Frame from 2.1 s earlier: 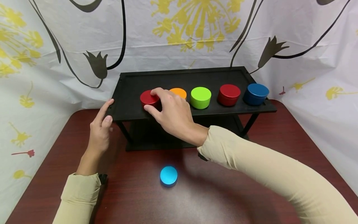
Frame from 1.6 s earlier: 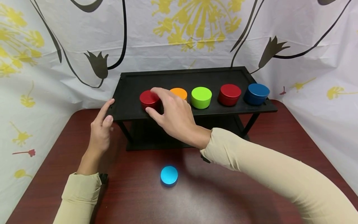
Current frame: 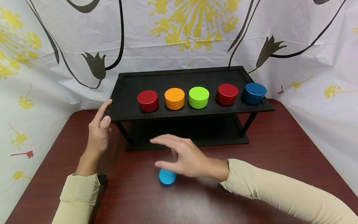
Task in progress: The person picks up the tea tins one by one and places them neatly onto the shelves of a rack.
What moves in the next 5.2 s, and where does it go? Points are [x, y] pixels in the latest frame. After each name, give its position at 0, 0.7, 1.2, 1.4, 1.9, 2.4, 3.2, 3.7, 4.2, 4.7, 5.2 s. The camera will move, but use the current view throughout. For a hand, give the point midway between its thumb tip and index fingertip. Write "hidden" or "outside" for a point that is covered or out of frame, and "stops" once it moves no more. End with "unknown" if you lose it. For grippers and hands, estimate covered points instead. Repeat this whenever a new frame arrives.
round blue tea tin: [167, 177] [167, 177] [167, 177] [167, 177] [168, 176] [167, 176] [160, 175] [156, 171] [151, 162] [150, 150] [149, 142]
right hand: [157, 153] [164, 163] [166, 171] [168, 175] [170, 180] [170, 180] [162, 178] [158, 174] [154, 165] [153, 153] [152, 145]

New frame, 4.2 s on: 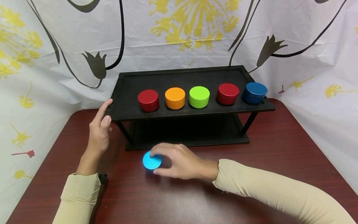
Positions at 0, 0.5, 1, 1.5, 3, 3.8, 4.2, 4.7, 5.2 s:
round blue tea tin: [152, 162] [151, 150] [149, 142] [146, 137] [123, 115] [120, 104] stops
right hand: [155, 165] [154, 152] [152, 144] [148, 139] [124, 118] [120, 104] [119, 102] stops

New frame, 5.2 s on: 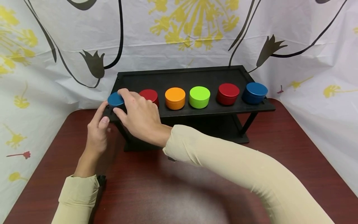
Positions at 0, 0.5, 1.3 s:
right hand: [119, 101] [119, 103] [170, 114]

